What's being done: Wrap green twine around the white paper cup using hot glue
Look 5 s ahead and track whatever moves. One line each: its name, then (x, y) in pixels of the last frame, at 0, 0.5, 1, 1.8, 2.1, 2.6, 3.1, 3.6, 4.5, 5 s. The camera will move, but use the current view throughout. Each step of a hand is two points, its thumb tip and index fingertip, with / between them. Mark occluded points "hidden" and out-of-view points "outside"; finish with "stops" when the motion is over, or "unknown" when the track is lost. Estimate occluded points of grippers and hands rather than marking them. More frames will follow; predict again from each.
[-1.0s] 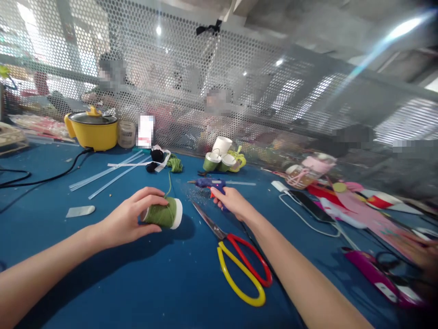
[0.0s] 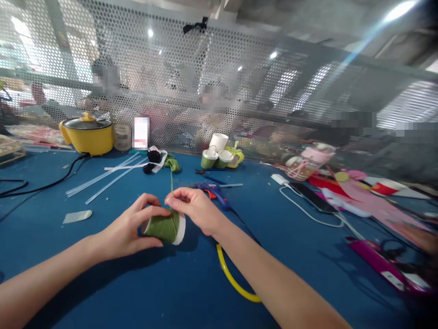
white paper cup wrapped in green twine: (166, 227) (165, 230) (166, 233) (168, 228) (168, 228) (168, 229) (163, 215) (158, 218) (159, 216) (161, 223)
blue hot glue gun: (211, 190) (211, 190) (211, 190) (211, 190) (211, 190) (211, 190) (211, 190) (211, 190) (207, 179) (208, 194)
left hand: (161, 240)/(170, 214) (164, 242)/(167, 214) (163, 250)/(168, 218) (164, 247)/(169, 215) (163, 247)/(168, 212) (163, 248)/(169, 213) (162, 231)/(162, 199) (160, 213)/(162, 202) (162, 220)/(163, 203) (162, 231)/(165, 203)
right hand: (165, 200)/(168, 204) (179, 185)/(184, 192) (176, 191)/(180, 200) (171, 200)/(177, 207) (171, 201)/(177, 207) (170, 203)/(177, 210) (178, 220)/(170, 203) (171, 226)/(167, 197) (214, 193)/(211, 185) (200, 206)/(194, 207)

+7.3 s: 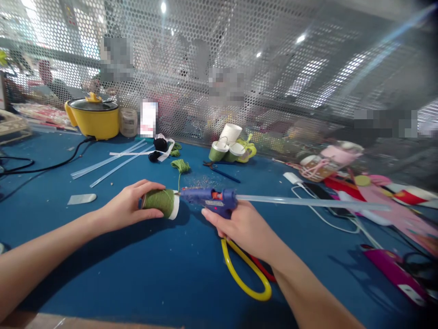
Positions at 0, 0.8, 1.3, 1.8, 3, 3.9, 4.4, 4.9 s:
blue hot glue gun: (213, 199) (214, 202) (214, 205) (214, 205) (217, 203) (215, 205) (216, 209) (214, 216)
right hand: (204, 208)/(204, 217) (205, 212)/(216, 230) (206, 215)/(219, 233) (207, 215)/(219, 232) (208, 213)/(216, 226) (209, 215)/(222, 231) (209, 219)/(228, 238) (208, 227)/(224, 243)

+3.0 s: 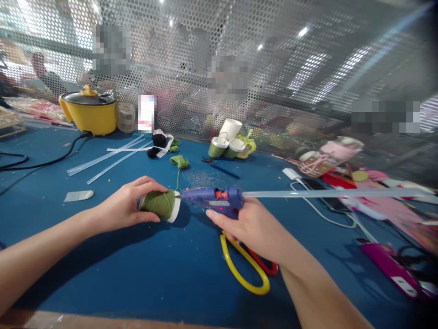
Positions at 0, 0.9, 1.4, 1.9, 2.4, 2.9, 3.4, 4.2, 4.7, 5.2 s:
blue hot glue gun: (217, 199) (215, 202) (217, 206) (214, 212) (217, 202) (213, 196) (214, 198) (213, 211) (215, 197) (217, 183)
right hand: (208, 209)/(215, 222) (208, 212)/(222, 228) (209, 216)/(227, 234) (207, 224)/(223, 240) (209, 212)/(226, 231) (206, 206)/(214, 220) (207, 206)/(211, 216) (207, 222)/(225, 242) (206, 206)/(211, 216) (205, 196)/(214, 201)

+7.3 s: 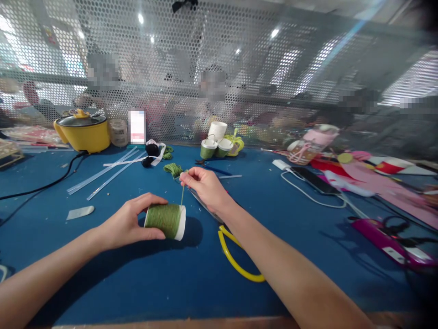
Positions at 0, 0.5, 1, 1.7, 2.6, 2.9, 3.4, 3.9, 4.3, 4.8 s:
white paper cup wrapped in green twine: (166, 221) (167, 220) (167, 217) (167, 215) (166, 215) (166, 214) (162, 202) (163, 204) (167, 214) (171, 223)
left hand: (164, 232)/(167, 205) (164, 237)/(169, 205) (165, 235)/(169, 201) (165, 234)/(169, 200) (164, 232)/(167, 198) (163, 229)/(165, 198) (162, 216)/(160, 190) (162, 210)/(163, 193) (165, 224)/(168, 200) (166, 234)/(168, 206)
right hand: (179, 173)/(183, 182) (176, 181)/(180, 189) (171, 188)/(178, 196) (170, 190)/(176, 197) (171, 192)/(179, 198) (169, 191)/(178, 199) (175, 183)/(185, 197) (179, 196)/(185, 203) (179, 183)/(170, 196) (162, 164)/(155, 187)

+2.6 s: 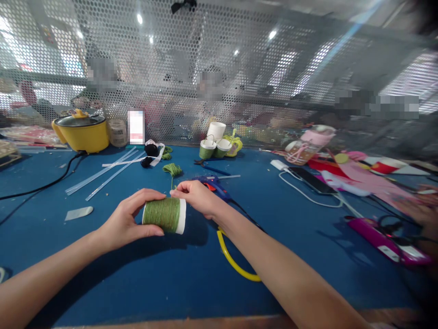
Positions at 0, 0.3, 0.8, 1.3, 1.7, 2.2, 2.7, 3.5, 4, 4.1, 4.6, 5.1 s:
white paper cup wrapped in green twine: (165, 215) (165, 214) (161, 202) (162, 204) (166, 214) (170, 224) (171, 228) (165, 210) (161, 206) stops
blue hot glue gun: (211, 183) (211, 183) (211, 183) (211, 183) (211, 183) (211, 183) (210, 180) (209, 177) (210, 186) (210, 188) (207, 191) (208, 192)
bundle of green twine: (172, 169) (172, 169) (172, 169) (172, 169) (172, 169) (164, 171) (166, 177) (170, 178) stops
left hand: (163, 232)/(166, 199) (162, 229)/(164, 198) (161, 217)/(159, 190) (161, 210)/(162, 193) (164, 225)/(167, 200) (165, 235)/(167, 206) (167, 238)/(173, 210) (161, 220)/(166, 196) (156, 213)/(163, 196) stops
right hand: (170, 192)/(177, 199) (168, 191)/(177, 200) (174, 183)/(184, 197) (178, 196)/(184, 203) (178, 183)/(169, 197) (161, 164)/(154, 187) (167, 158)/(167, 173) (216, 187)/(214, 179) (204, 200)/(206, 207) (203, 201)/(208, 210) (200, 204)/(208, 212) (202, 204)/(211, 213)

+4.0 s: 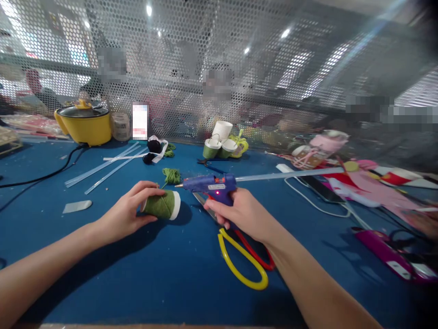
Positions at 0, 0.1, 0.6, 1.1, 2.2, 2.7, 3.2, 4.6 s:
blue hot glue gun: (214, 186) (214, 189) (210, 191) (211, 193) (211, 193) (213, 194) (212, 197) (211, 200)
right hand: (207, 202)/(209, 209) (207, 202)/(211, 212) (203, 205)/(210, 214) (205, 205)/(214, 216) (204, 204)/(211, 216) (204, 206)/(212, 218) (203, 208)/(215, 222) (204, 211)/(215, 224)

